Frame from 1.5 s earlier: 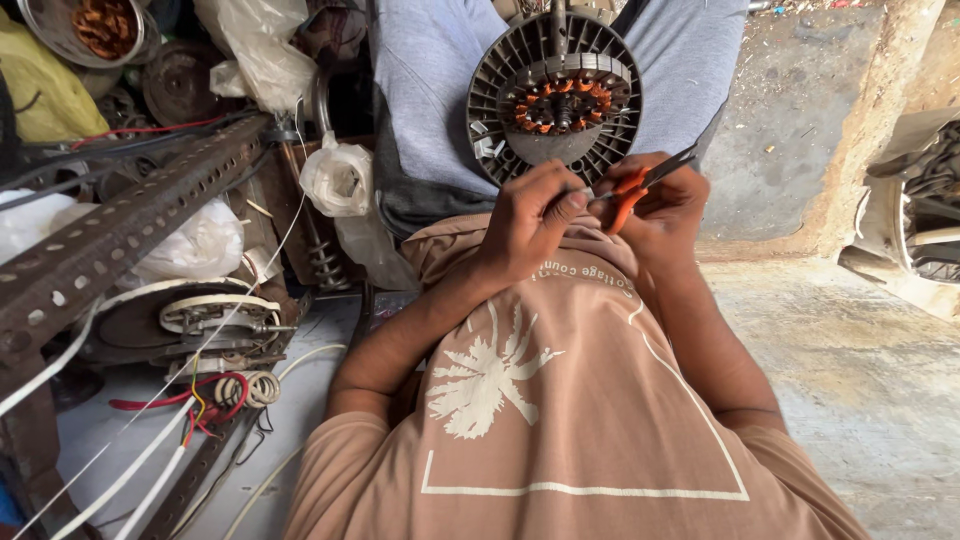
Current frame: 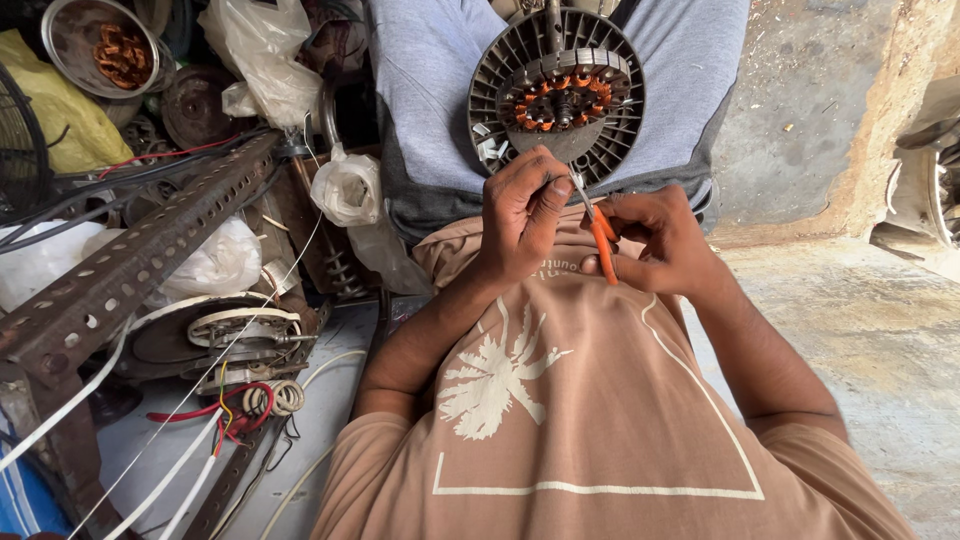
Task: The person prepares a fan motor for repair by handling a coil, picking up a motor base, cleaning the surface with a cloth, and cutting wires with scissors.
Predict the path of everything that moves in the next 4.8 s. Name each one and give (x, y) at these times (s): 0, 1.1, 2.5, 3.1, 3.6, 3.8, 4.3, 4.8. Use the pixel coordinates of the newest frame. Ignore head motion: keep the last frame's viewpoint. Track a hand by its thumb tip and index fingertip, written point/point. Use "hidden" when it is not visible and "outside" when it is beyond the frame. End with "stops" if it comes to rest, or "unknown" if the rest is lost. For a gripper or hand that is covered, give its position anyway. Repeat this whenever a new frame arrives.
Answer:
orange-handled scissors: (597, 222) (607, 180) (618, 174) (637, 175) (594, 229) (586, 228) (590, 227) (592, 212)
left hand: (568, 175)/(569, 186) (491, 131)/(491, 128) (560, 186)/(573, 211) (580, 199)/(576, 193) (556, 181)/(559, 186) (559, 188)/(561, 187) (556, 188)/(559, 192) (552, 184)/(558, 188)
right hand: (589, 264)/(591, 232) (593, 198)/(605, 173) (584, 195)/(604, 173) (591, 200)/(616, 173) (578, 266)/(584, 231) (574, 271)/(575, 231) (584, 264)/(593, 239) (587, 242)/(597, 224)

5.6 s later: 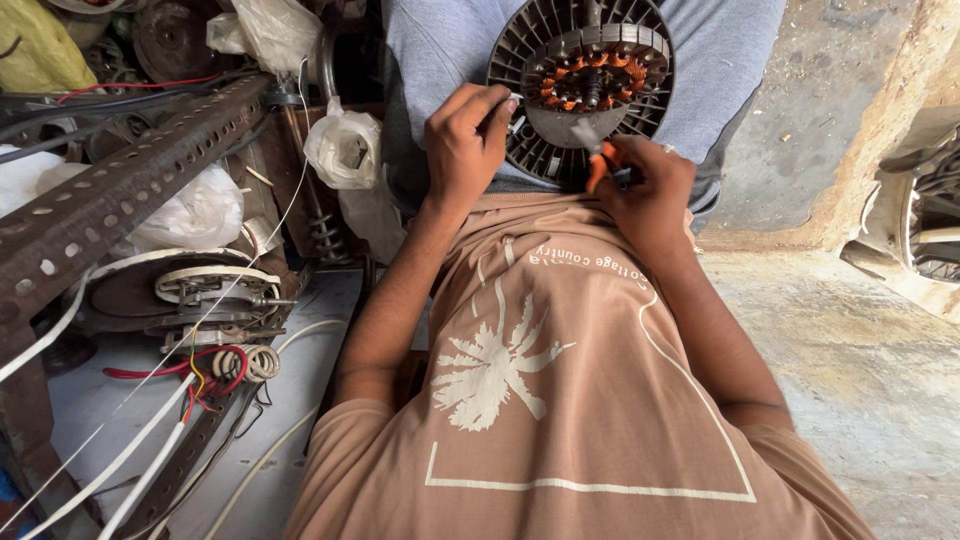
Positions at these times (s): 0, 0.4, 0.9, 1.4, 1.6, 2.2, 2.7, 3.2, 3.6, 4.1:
orange-handled scissors: (600, 154) (671, 143) (658, 183) (613, 226) (616, 224) (611, 205) (544, 180) (539, 181) (539, 180) (648, 184)
left hand: (509, 100)/(506, 89) (579, 167)/(573, 151) (600, 175)/(594, 187) (605, 183)/(598, 188) (602, 183)/(594, 189) (584, 179)/(574, 196) (504, 91)/(494, 84) (499, 91)/(503, 83) (497, 111)/(498, 104) (593, 174)/(597, 181)
right hand: (602, 170)/(611, 148) (627, 156)/(652, 139) (610, 187)/(637, 171) (596, 269)/(603, 225) (601, 269)/(618, 243) (598, 238)/(616, 228) (568, 191)/(559, 161) (561, 189)/(549, 158) (555, 191)/(550, 165) (612, 192)/(635, 165)

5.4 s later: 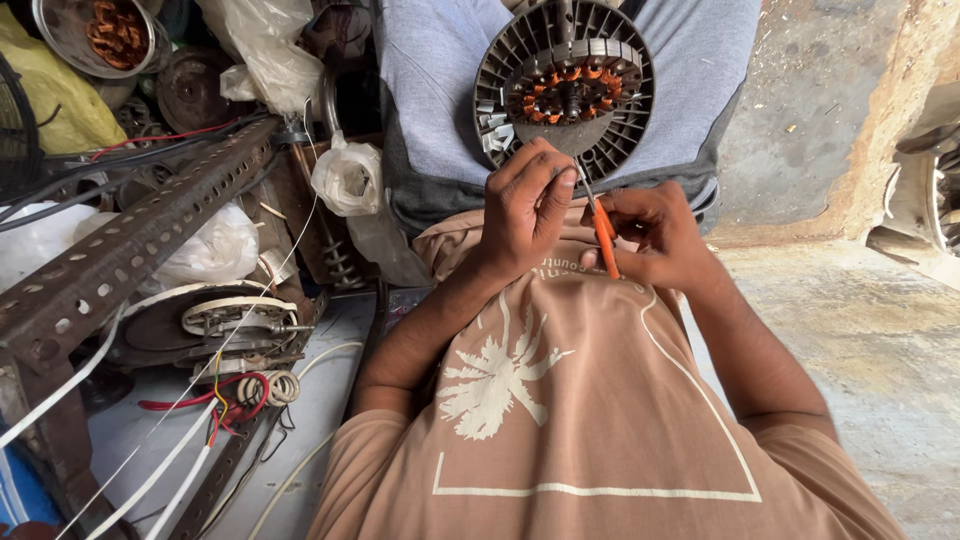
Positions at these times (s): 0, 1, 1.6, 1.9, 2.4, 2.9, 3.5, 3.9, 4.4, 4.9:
orange-handled scissors: (600, 219) (605, 190) (585, 199) (605, 177) (584, 171) (595, 174) (645, 150) (698, 154) (639, 144) (632, 148)
left hand: (569, 167)/(572, 171) (501, 130)/(501, 136) (536, 172)/(537, 177) (489, 121)/(481, 117) (492, 122)/(486, 117) (516, 152)/(502, 139) (476, 132)/(469, 124) (508, 151)/(496, 140) (511, 151)/(503, 148) (534, 156)/(524, 142)
right hand: (589, 258)/(594, 229) (584, 227)/(602, 216) (573, 230)/(588, 218) (592, 210)/(606, 186) (582, 202)/(588, 165) (590, 205)/(600, 161) (611, 165)/(640, 147) (623, 172)/(658, 151) (610, 145)/(624, 141) (610, 156)/(618, 143)

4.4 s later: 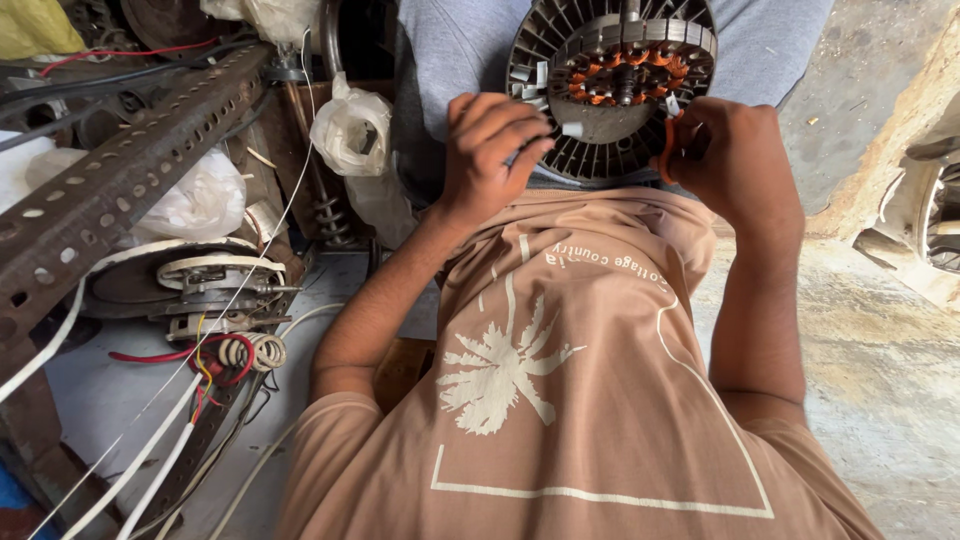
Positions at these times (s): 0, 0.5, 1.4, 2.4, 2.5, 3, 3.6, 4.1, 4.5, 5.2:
orange-handled scissors: (672, 132) (663, 133) (645, 230) (673, 126) (664, 128) (665, 103) stops
small insulation paper piece: (571, 129) (570, 136) (640, 193) (583, 143) (579, 133) (618, 138) (643, 73) hidden hidden hidden
left hand: (552, 137)/(544, 131) (574, 143)/(565, 126) (642, 202)/(639, 194) (577, 142)/(570, 129) (571, 136)/(567, 126) (604, 130)/(607, 128) (613, 58)/outside (613, 68)/(617, 21) (616, 66)/(618, 22) (619, 81)/(607, 48)
right hand: (660, 143)/(677, 140) (657, 153)/(668, 141) (643, 282)/(645, 217) (664, 128)/(677, 145) (649, 143)/(660, 147) (624, 140)/(643, 127) (661, 71)/(662, 64) (642, 60)/(648, 48) (634, 54)/(644, 50) (630, 54)/(664, 56)

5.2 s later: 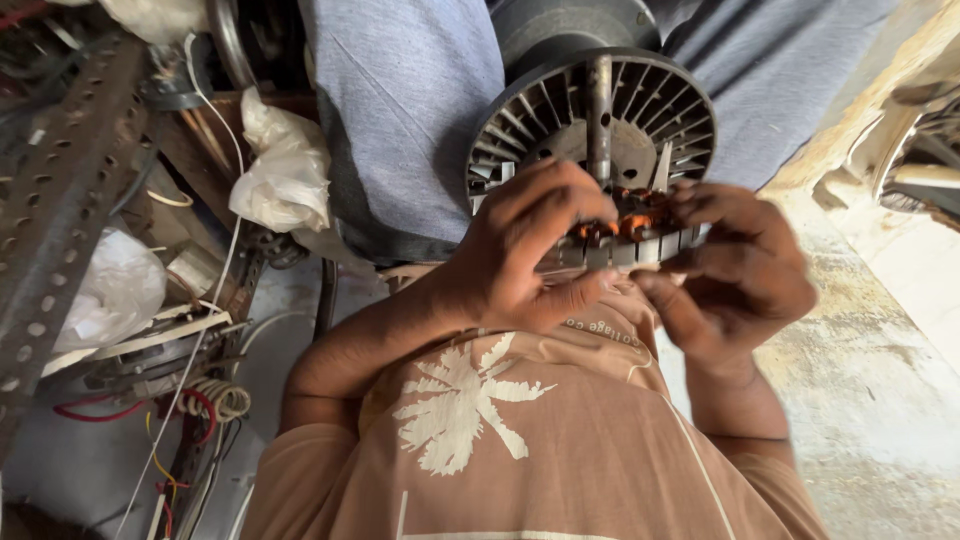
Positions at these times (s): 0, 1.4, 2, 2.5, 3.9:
left hand: (617, 274)/(607, 222) (470, 238)/(460, 228) (499, 220)/(503, 218) (572, 356)/(566, 342) (613, 253)/(618, 229)
right hand: (634, 269)/(672, 259) (679, 283)/(706, 302) (604, 302)/(615, 297) (585, 326)/(611, 320) (649, 248)/(661, 255)

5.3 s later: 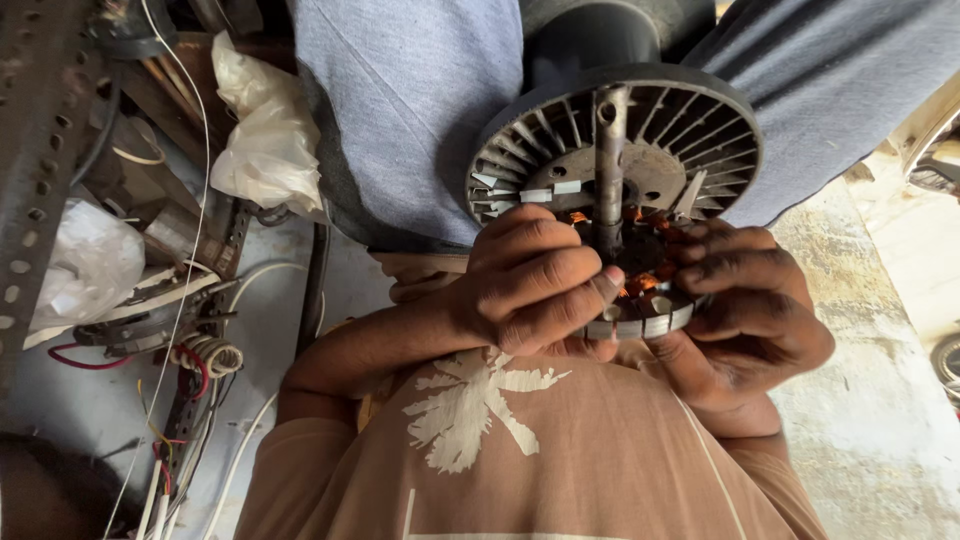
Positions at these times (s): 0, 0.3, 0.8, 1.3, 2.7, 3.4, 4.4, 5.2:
left hand: (627, 352)/(619, 277) (629, 338)/(615, 270) (551, 373)/(524, 293) (492, 246)/(482, 235) (616, 322)/(600, 293) (603, 320)/(608, 286) (621, 319)/(614, 283) (598, 339)/(592, 273)
right hand: (655, 329)/(699, 335) (647, 309)/(705, 330) (653, 321)/(695, 334) (681, 331)/(711, 358) (640, 314)/(654, 331) (655, 308)/(641, 323) (639, 307)/(631, 317) (629, 322)/(685, 327)

